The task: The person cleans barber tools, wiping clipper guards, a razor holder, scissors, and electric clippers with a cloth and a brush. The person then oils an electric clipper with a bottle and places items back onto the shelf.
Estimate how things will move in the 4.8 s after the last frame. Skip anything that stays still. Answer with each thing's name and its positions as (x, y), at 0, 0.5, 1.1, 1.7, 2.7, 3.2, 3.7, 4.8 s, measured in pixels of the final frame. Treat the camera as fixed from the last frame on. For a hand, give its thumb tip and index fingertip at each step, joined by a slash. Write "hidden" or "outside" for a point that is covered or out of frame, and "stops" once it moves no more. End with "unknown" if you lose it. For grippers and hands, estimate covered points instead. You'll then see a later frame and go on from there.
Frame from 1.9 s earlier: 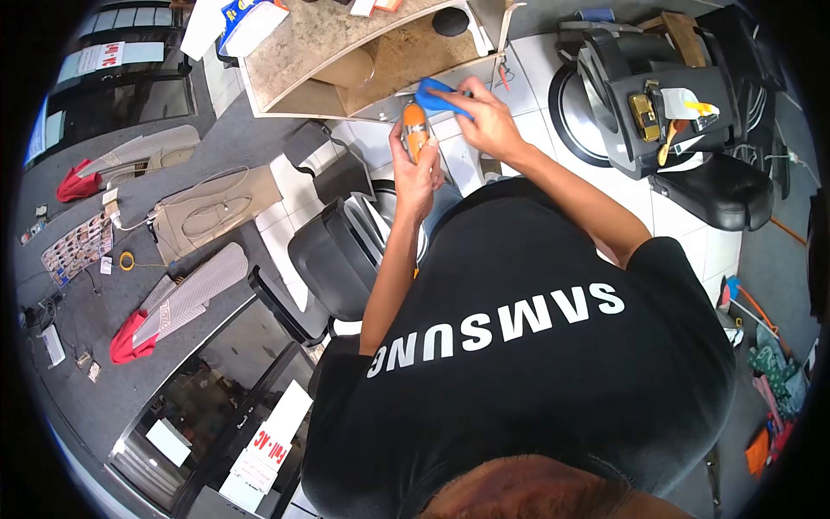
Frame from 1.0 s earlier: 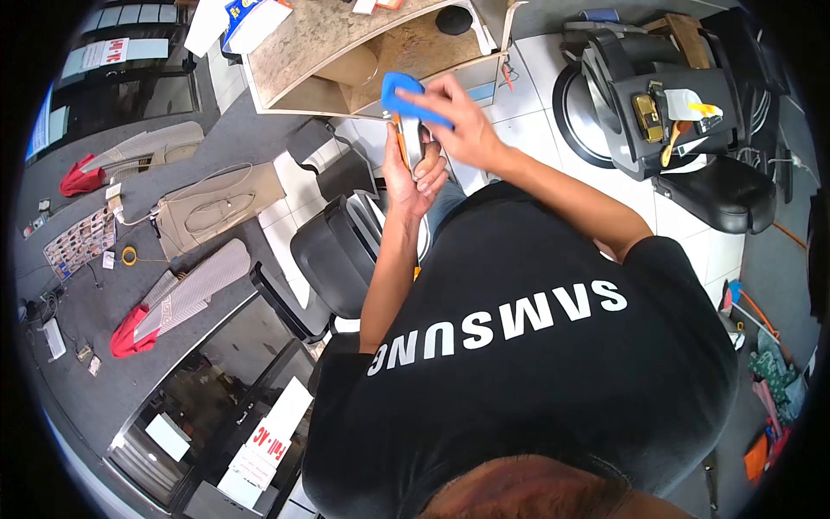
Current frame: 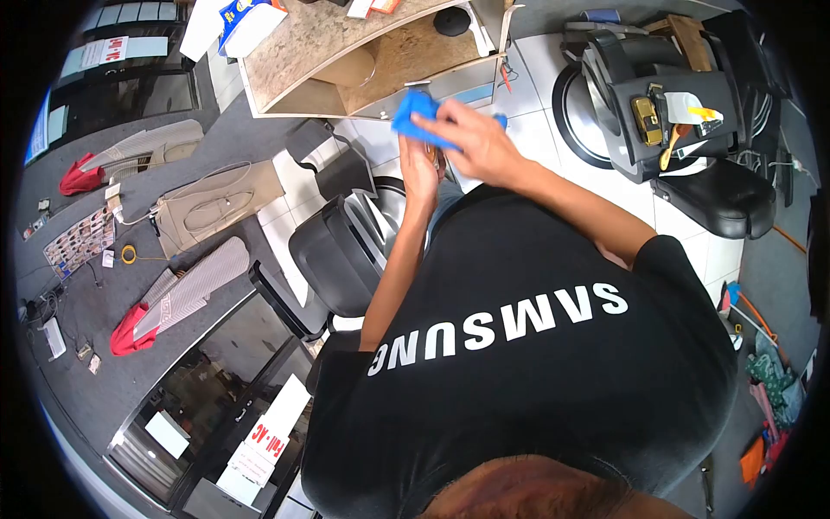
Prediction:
orange and silver electric clipper: (436, 156) (411, 123) (417, 127) (429, 132) (383, 152) (387, 139) (394, 144) (406, 147)
blue cloth: (420, 118) (458, 110) (454, 119) (413, 97) (428, 169) (405, 172) (425, 108) (441, 165)
left hand: (399, 128)/(426, 126) (385, 126)/(427, 131) (391, 132)/(419, 129) (393, 131)/(445, 155) (347, 139)/(395, 130) (354, 133)/(399, 129) (363, 124)/(413, 134) (370, 130)/(419, 124)
right hand: (449, 144)/(421, 124) (459, 89)/(444, 89) (464, 78)/(431, 88) (457, 76)/(428, 106) (435, 180)/(416, 158) (438, 179)/(399, 175) (443, 128)/(422, 109) (472, 156)/(442, 151)

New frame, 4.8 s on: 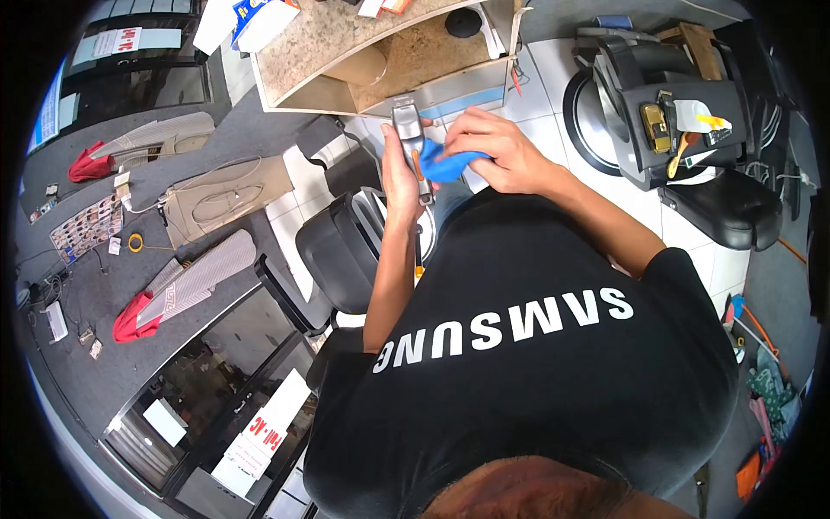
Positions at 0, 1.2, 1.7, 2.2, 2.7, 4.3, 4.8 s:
orange and silver electric clipper: (412, 145) (419, 145) (401, 151) (382, 153) (375, 148) (410, 143) hidden
blue cloth: (446, 163) (469, 185) (467, 181) (438, 211) (431, 211) (422, 62) (420, 61)
left hand: (377, 127)/(426, 123) (410, 133)/(418, 129) (422, 147)/(399, 137) (378, 133)/(378, 128) (341, 119)/(382, 119) (385, 124)/(429, 123) unknown
right hand: (477, 156)/(448, 150) (464, 159)/(485, 169) (444, 152)/(452, 161) (389, 196)/(397, 192) (384, 187)/(400, 197) (420, 53)/(431, 68) unknown

